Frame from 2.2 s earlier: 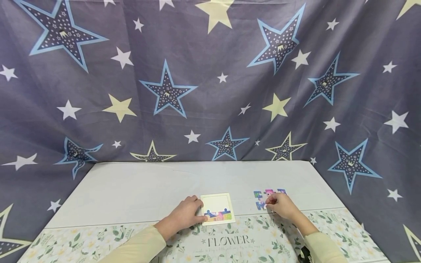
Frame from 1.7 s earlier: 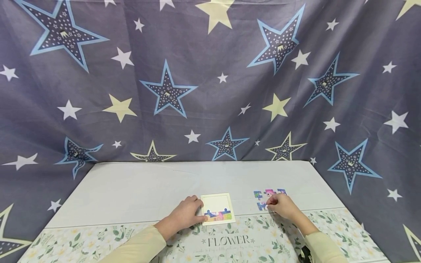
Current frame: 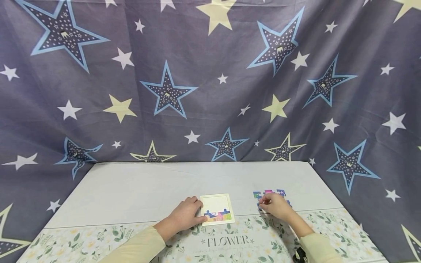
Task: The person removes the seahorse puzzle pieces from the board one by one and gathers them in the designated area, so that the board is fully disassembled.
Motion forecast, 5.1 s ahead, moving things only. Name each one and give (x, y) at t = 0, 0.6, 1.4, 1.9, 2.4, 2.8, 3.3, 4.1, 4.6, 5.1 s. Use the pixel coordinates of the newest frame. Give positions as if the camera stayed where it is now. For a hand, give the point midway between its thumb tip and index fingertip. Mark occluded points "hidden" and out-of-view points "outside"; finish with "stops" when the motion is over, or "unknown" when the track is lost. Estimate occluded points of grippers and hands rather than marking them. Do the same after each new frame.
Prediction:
left hand: (201, 213) (201, 212) (201, 212) (201, 212) (202, 212) (207, 214) (211, 218) stops
right hand: (255, 204) (245, 203) (237, 204) (228, 208) (224, 212) stops

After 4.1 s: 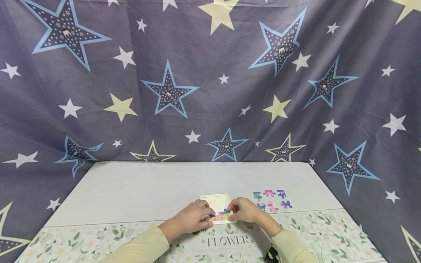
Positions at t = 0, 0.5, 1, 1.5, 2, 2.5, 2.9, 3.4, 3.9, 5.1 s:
yellow and blue puzzle piece: (226, 215) (226, 215) (226, 214) (226, 214) (226, 213) (226, 213) (226, 212) (228, 212) (235, 211) (254, 211)
right hand: (224, 214) (224, 214) (224, 214) (224, 213) (225, 214) (223, 213) (224, 213) (225, 212) (232, 210) (252, 209)

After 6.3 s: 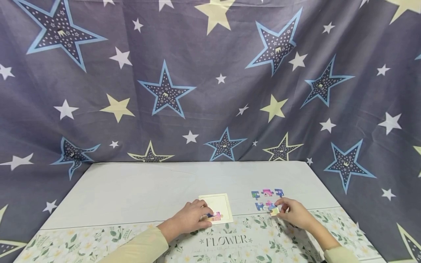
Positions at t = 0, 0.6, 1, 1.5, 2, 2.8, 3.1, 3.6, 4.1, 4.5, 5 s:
yellow and blue puzzle piece: (274, 210) (285, 212) (289, 213) stops
right hand: (270, 209) (280, 211) (285, 212) (287, 213) (286, 213) (287, 212) (286, 212) (273, 204) (254, 201) (243, 204) (230, 208)

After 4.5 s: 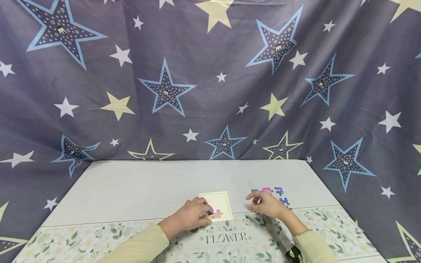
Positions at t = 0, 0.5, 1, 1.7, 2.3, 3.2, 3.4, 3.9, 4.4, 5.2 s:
right hand: (242, 202) (230, 206) (218, 208) (214, 214) (213, 214) (214, 214) (214, 214) (214, 214) (214, 214) (217, 213)

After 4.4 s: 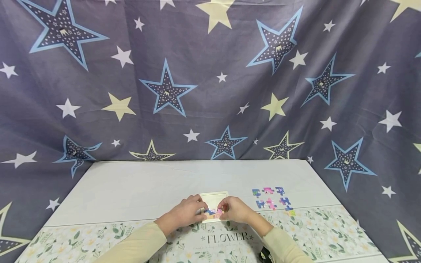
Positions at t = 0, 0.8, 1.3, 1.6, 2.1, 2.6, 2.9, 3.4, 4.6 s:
pink puzzle piece with blue tab: (219, 213) (222, 213) (228, 211) (231, 211) (237, 211) (245, 211) (250, 212) (257, 212) (276, 215)
right hand: (215, 214) (218, 212) (224, 211) (228, 210) (234, 210) (241, 209) (247, 210) (254, 211) (271, 214)

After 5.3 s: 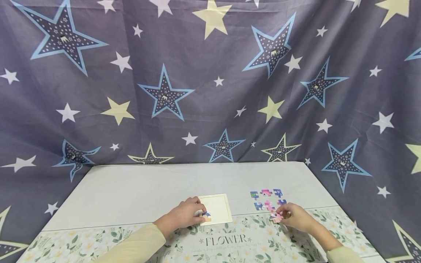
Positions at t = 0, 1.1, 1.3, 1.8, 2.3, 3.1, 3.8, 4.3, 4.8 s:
right hand: (273, 217) (272, 218) (272, 218) (271, 218) (272, 217) (261, 209) (233, 207) (217, 211) (206, 214)

